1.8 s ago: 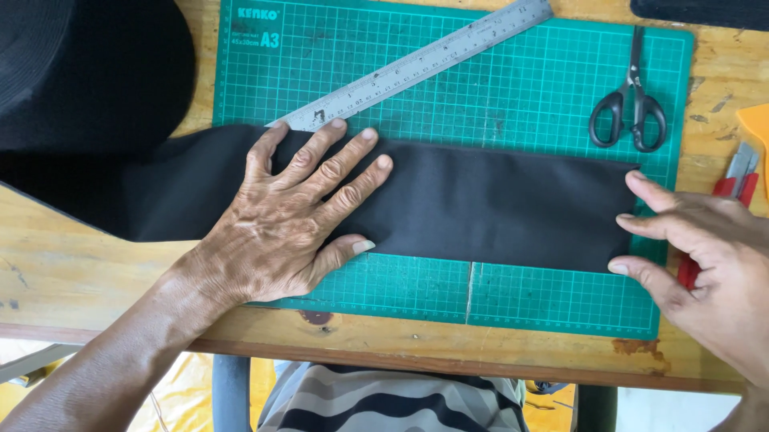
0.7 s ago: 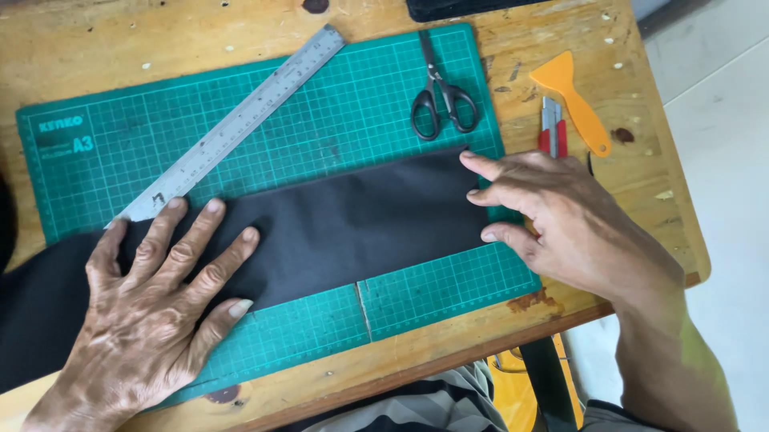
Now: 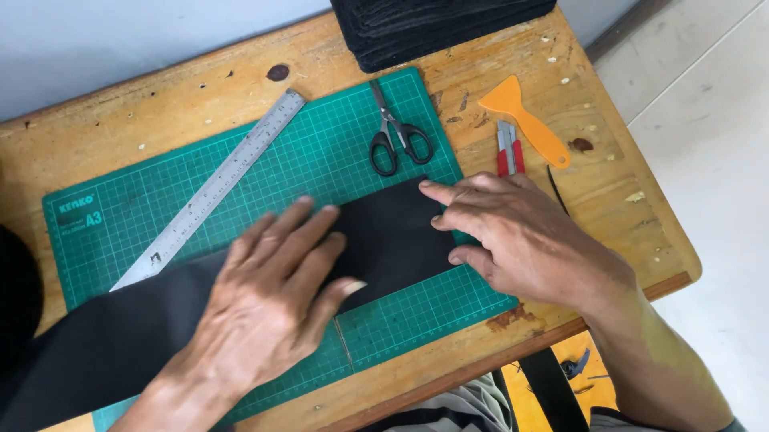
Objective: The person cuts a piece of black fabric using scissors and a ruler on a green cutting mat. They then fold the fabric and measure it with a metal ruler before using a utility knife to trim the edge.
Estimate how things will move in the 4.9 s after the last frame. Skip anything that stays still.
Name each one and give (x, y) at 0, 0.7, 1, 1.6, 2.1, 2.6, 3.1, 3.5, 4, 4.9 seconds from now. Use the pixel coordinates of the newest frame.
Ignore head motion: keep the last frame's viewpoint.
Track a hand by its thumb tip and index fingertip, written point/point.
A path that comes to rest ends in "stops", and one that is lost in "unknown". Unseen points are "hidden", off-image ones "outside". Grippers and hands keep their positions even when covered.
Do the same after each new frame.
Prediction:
left hand: (355, 288)/(342, 239) (434, 258)/(424, 207) (440, 263)/(416, 221) (439, 264)/(418, 218) (440, 266)/(418, 216) (438, 269)/(419, 213) (341, 292)/(334, 226) (240, 323)/(231, 260) (217, 345)/(211, 280) (212, 358)/(195, 290)
right hand: (453, 261)/(438, 230) (454, 259)/(442, 204) (460, 237)/(451, 189) (454, 250)/(438, 210) (443, 256)/(431, 224) (441, 262)/(429, 220) (446, 259)/(439, 226) (449, 257)/(441, 222) (446, 255)/(437, 219) (443, 259)/(433, 219)

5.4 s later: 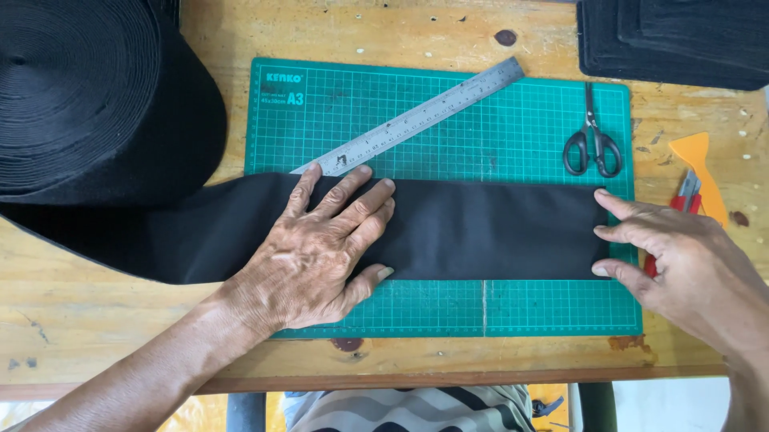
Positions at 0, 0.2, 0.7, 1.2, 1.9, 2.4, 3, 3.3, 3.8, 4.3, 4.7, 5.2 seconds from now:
metal ruler: (405, 124) (405, 124) (407, 125) (394, 118) (407, 196) (396, 209) (381, 207) (381, 208) (379, 207) (380, 202) (379, 205) (379, 209)
left hand: (389, 273)/(393, 205) (388, 272)/(393, 204) (385, 273)/(388, 207) (380, 257)/(390, 203) (373, 260)/(387, 206) (367, 256)/(386, 206) (388, 267)/(388, 205) (385, 268)/(368, 221) (389, 262)/(387, 187) (385, 265)/(391, 183) (384, 264)/(389, 185) (386, 260)/(387, 188)
right hand: (599, 270)/(598, 234) (591, 251)/(592, 217) (435, 129)/(421, 104) (439, 124)/(421, 103) (395, 226)/(415, 194) (423, 241)/(419, 203) (550, 253)/(571, 207) (549, 253)/(572, 212) stops

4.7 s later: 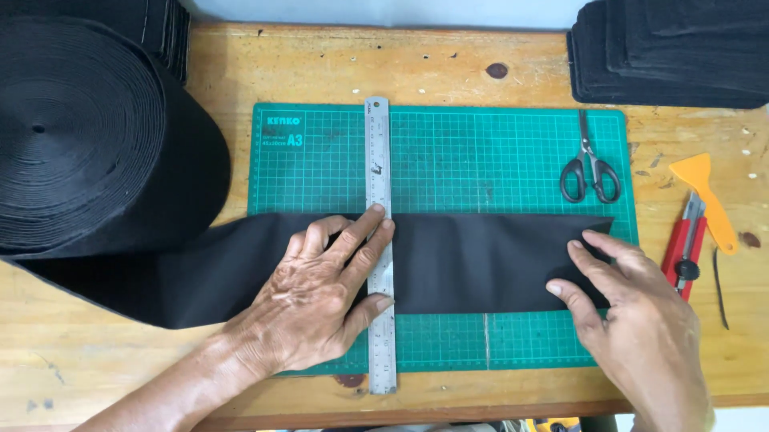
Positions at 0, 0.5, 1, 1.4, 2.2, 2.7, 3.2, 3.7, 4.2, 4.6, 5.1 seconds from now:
left hand: (386, 301)/(389, 224) (388, 298)/(387, 226) (376, 270)/(385, 234) (381, 281)/(385, 233) (379, 283)/(382, 221) (378, 312)/(380, 220) (385, 325)/(380, 219) stops

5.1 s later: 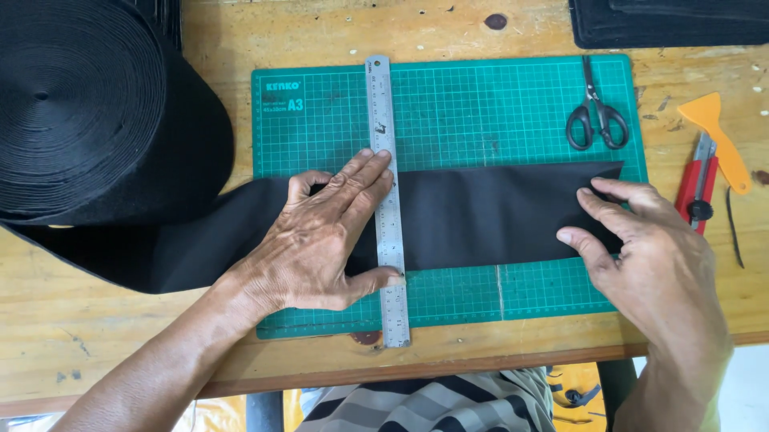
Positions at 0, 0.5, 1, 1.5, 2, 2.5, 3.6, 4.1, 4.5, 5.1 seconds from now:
left hand: (397, 278)/(392, 174) (399, 280)/(391, 174) (397, 280)/(391, 174) (398, 279)/(391, 173) (398, 280)/(391, 175) (398, 281)/(391, 174) (397, 269)/(391, 174) (396, 271)/(392, 174) (395, 271)/(392, 172) (393, 272)/(390, 193)

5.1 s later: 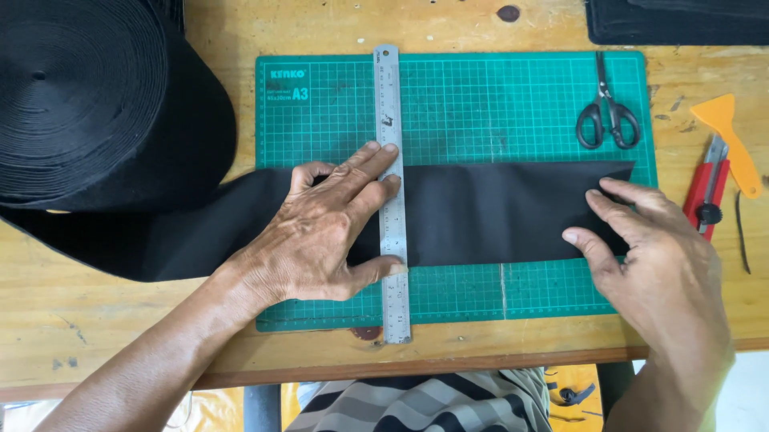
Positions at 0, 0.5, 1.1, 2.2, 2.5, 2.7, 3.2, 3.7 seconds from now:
red utility knife: (706, 191) (706, 191) (706, 191) (713, 215) (525, 242) (480, 222) (430, 216) (420, 213)
left hand: (395, 270)/(394, 189) (395, 267)/(397, 190) (393, 255)/(398, 186) (394, 257)/(381, 212) (392, 256)/(389, 198) (387, 258)/(385, 211) (391, 259)/(391, 210) (388, 253)/(387, 214)
right hand: (573, 231)/(592, 195) (389, 311)/(394, 285) (400, 308)/(405, 290) (689, 201)/(707, 190) (526, 244)/(527, 175) (461, 247)/(482, 174) (416, 241)/(432, 171) (405, 242)/(424, 171)

